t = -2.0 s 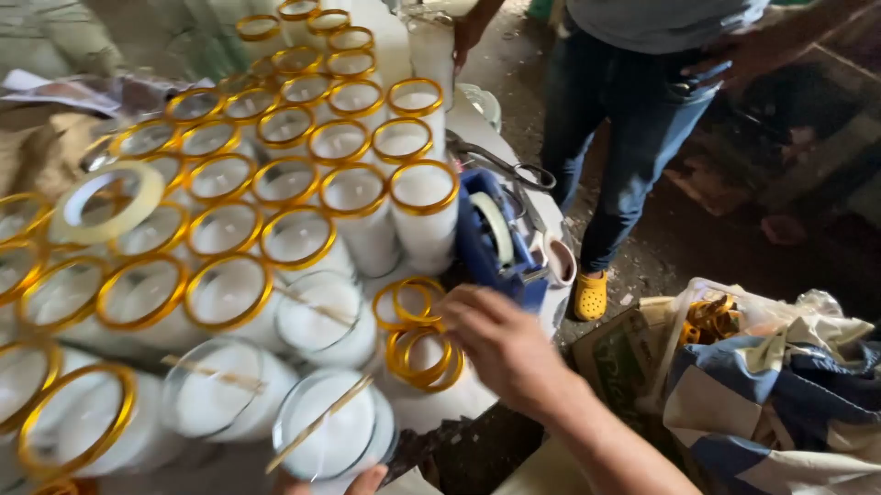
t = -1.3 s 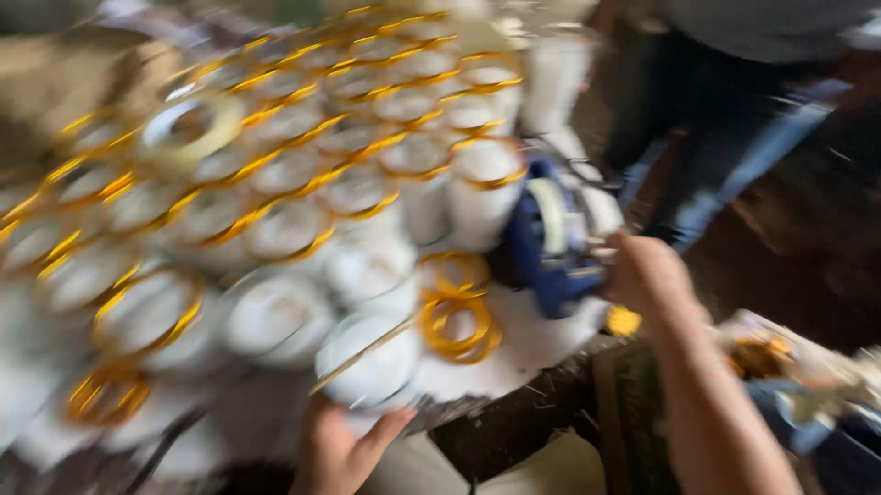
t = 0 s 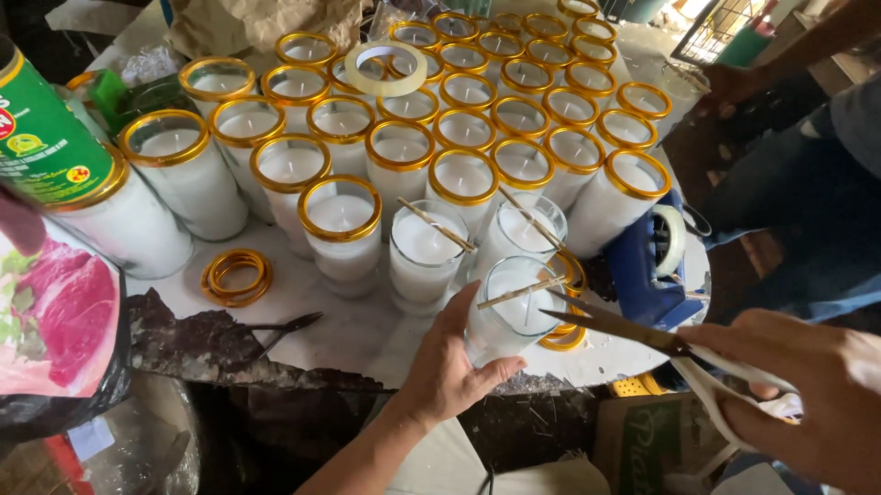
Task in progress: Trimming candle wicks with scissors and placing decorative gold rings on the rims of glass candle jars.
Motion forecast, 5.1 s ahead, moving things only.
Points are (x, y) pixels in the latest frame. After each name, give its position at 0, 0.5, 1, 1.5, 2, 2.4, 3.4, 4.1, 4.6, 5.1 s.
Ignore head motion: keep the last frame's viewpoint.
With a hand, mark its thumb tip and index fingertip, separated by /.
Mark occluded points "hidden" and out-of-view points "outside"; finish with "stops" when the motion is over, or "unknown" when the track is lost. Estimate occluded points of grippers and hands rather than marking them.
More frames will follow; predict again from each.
white-handled scissors: (674, 346) (624, 332) (622, 320) (625, 318) (622, 319) (622, 320) hidden (680, 268) (688, 268) (697, 267)
wooden wick-holder stick: (522, 292) (522, 292) (522, 292) (522, 292) (523, 275) (543, 266) (280, 267) (299, 298) stops
left hand: (522, 361)/(495, 284) (524, 357)/(499, 287) (523, 358)/(494, 285) (528, 355)/(505, 285) (473, 292)/(485, 266) (532, 263)/(544, 246) (267, 262)/(251, 249) (293, 281)/(279, 262) (545, 348)/(480, 274) (542, 367)/(504, 262)
right hand: (716, 393)/(678, 329) (655, 375)/(627, 323) (676, 365)/(633, 315) (673, 361)/(631, 312) stops

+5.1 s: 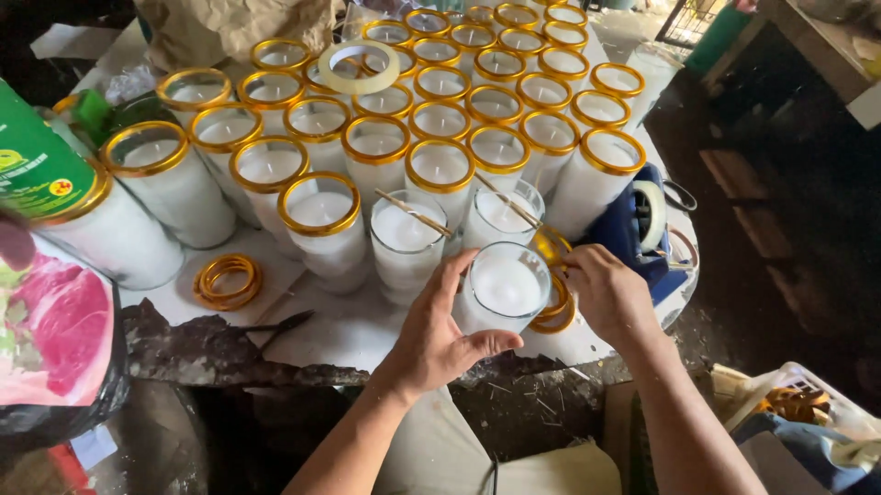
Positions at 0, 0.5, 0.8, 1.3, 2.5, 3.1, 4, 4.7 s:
gold ring: (553, 250) (521, 283) (517, 285) (516, 282) (526, 282) stops
left hand: (518, 342)/(477, 244) (518, 337)/(486, 236) (519, 340)/(502, 249) (511, 334)/(503, 243) (557, 420)/(524, 343) (683, 280)/(696, 289) (642, 413)/(624, 359) (547, 385)/(529, 352)
right hand: (570, 271)/(562, 261) (562, 309)/(542, 307) (558, 311)/(529, 311) (537, 324)/(542, 263) (694, 244)/(698, 235) outside (693, 299)/(673, 265) (565, 373)/(560, 324)

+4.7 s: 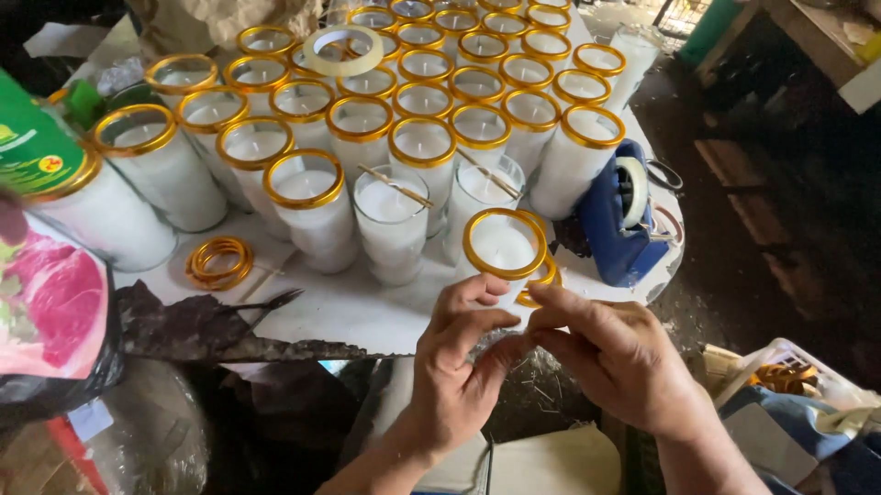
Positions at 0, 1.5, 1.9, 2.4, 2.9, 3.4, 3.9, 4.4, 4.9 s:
white candle in glass jar: (498, 258) (503, 256) (508, 259) (512, 272) (507, 282) (505, 280) (509, 276) (495, 278) (492, 272)
gold ring: (504, 243) (508, 243) (513, 245) (514, 260) (515, 261) (511, 266) (509, 264) (499, 263) (499, 255)
left hand: (527, 345)/(510, 314) (543, 270)/(491, 205) (545, 274)/(504, 206) (533, 311)/(516, 199) (512, 320)/(546, 205) (516, 325)/(521, 227) (532, 311)/(533, 218) (509, 328)/(539, 213) (512, 307)/(484, 215)
right hand: (546, 336)/(539, 287) (626, 357)/(639, 312) (603, 231)/(615, 209) (559, 294)/(555, 252) (560, 253)/(553, 241) (559, 352)/(570, 349) (539, 295)/(538, 283) (543, 266)/(543, 235) (549, 257)/(535, 224)

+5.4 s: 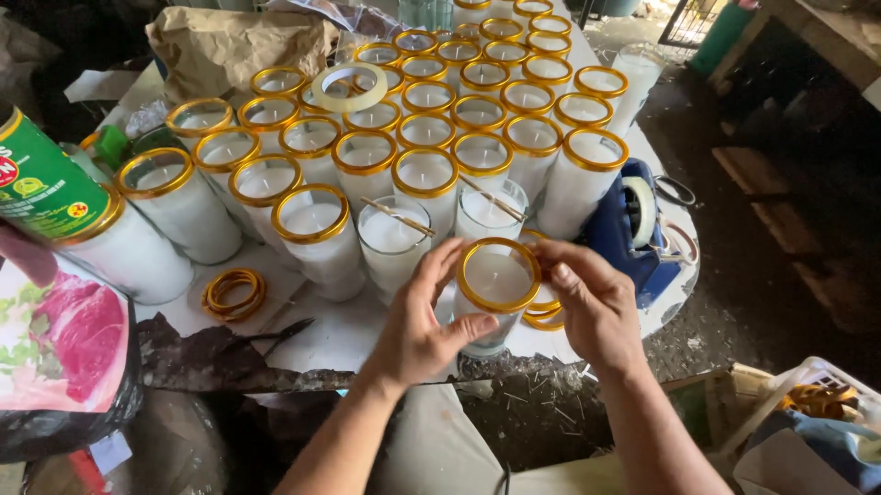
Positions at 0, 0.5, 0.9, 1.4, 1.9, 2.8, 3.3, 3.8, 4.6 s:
left hand: (505, 333)/(468, 239) (529, 320)/(483, 241) (524, 324)/(481, 240) (523, 329)/(479, 241) (689, 364)/(685, 333) (686, 314)/(686, 315) (688, 326)/(681, 320) (585, 340)/(587, 346) (449, 269)/(451, 264)
right hand: (555, 264)/(534, 249) (529, 268)/(515, 246) (535, 258)/(513, 240) (553, 275)/(541, 255) (674, 243)/(699, 209) (656, 281)/(660, 261) (674, 302)/(664, 270) (611, 350)/(595, 313) (685, 403)/(696, 377)

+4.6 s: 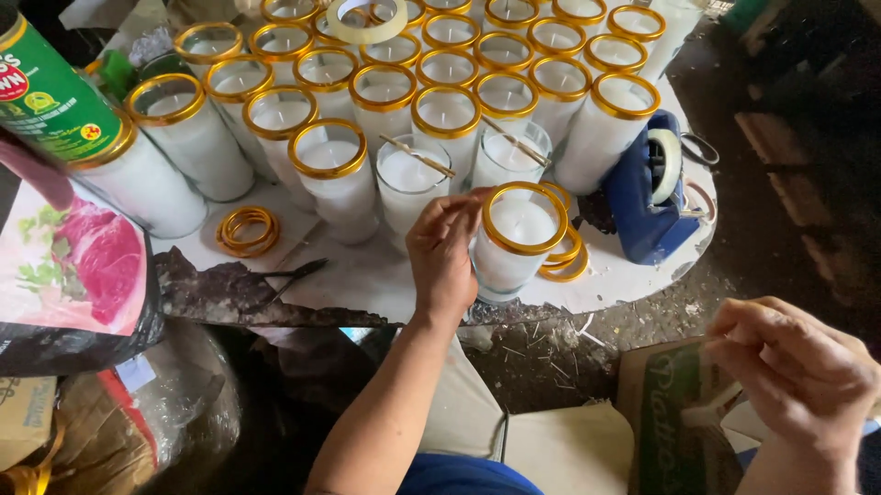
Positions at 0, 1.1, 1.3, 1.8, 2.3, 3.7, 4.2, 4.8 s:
white-handled scissors: (695, 199) (695, 199) (695, 199) (695, 199) (695, 199) (695, 199) (696, 195) (655, 278)
white candle in glass jar: (516, 239) (512, 219) (514, 227) (520, 234) (514, 251) (398, 201) (410, 196) (410, 196)
white candle in glass jar: (412, 188) (412, 188) (412, 188) (412, 188) (412, 188) (412, 188) (495, 223) (511, 237)
gold ring: (524, 217) (517, 203) (519, 212) (525, 218) (518, 236) (396, 181) (408, 172) (408, 172)
left hand: (478, 204)/(480, 200) (545, 275)/(496, 171) (542, 263)/(494, 168) (520, 273)/(526, 161) (524, 287)/(555, 187) (434, 237)/(353, 201) (502, 277)/(456, 229) (519, 282)/(466, 227)
right hand: (706, 344)/(721, 320) (576, 232)/(565, 186) (591, 306)/(589, 288) (558, 238)/(551, 216) (559, 236)/(573, 219) (578, 238)/(584, 198) (703, 210)/(695, 202) (685, 327)/(664, 273)

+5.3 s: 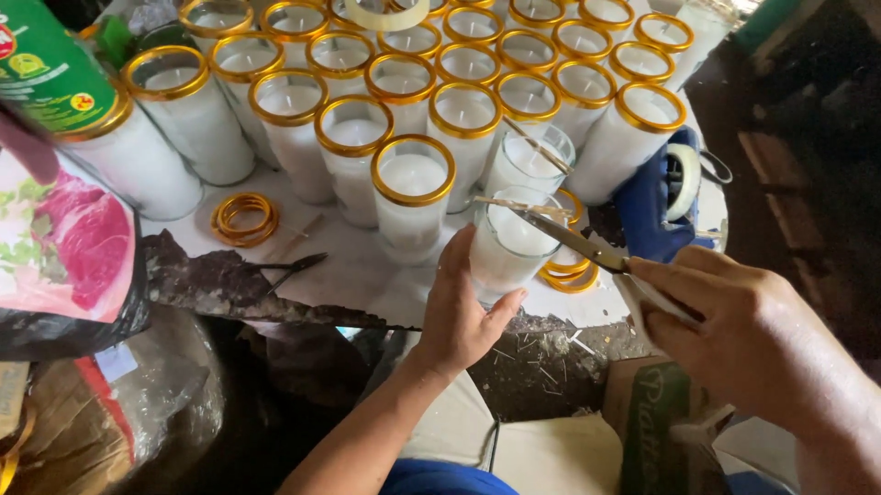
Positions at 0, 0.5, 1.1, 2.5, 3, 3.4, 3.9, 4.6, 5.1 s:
white-handled scissors: (615, 264) (625, 266) (742, 180) hidden (716, 264) stops
white candle in glass jar: (515, 242) (512, 240) (513, 240) (526, 238) (525, 238) (526, 240) (538, 241) stops
gold ring: (562, 208) (562, 208) (562, 208) (625, 188) (538, 221) (540, 225) (547, 225) (546, 223) (544, 232)
left hand: (521, 290)/(472, 231) (520, 289)/(471, 231) (521, 290)/(471, 231) (544, 269)/(492, 192) (547, 270)/(507, 187) (549, 275)/(512, 193) (553, 269)/(521, 190) (547, 271)/(517, 183) (538, 286)/(481, 193)
right hand: (644, 314)/(626, 266) (661, 317)/(638, 272) (728, 224)/(744, 197) (620, 232)/(618, 214) (564, 246)/(546, 238) (562, 254)/(543, 244) (559, 254)/(569, 202) (564, 258)/(580, 201) (716, 250)/(744, 230)

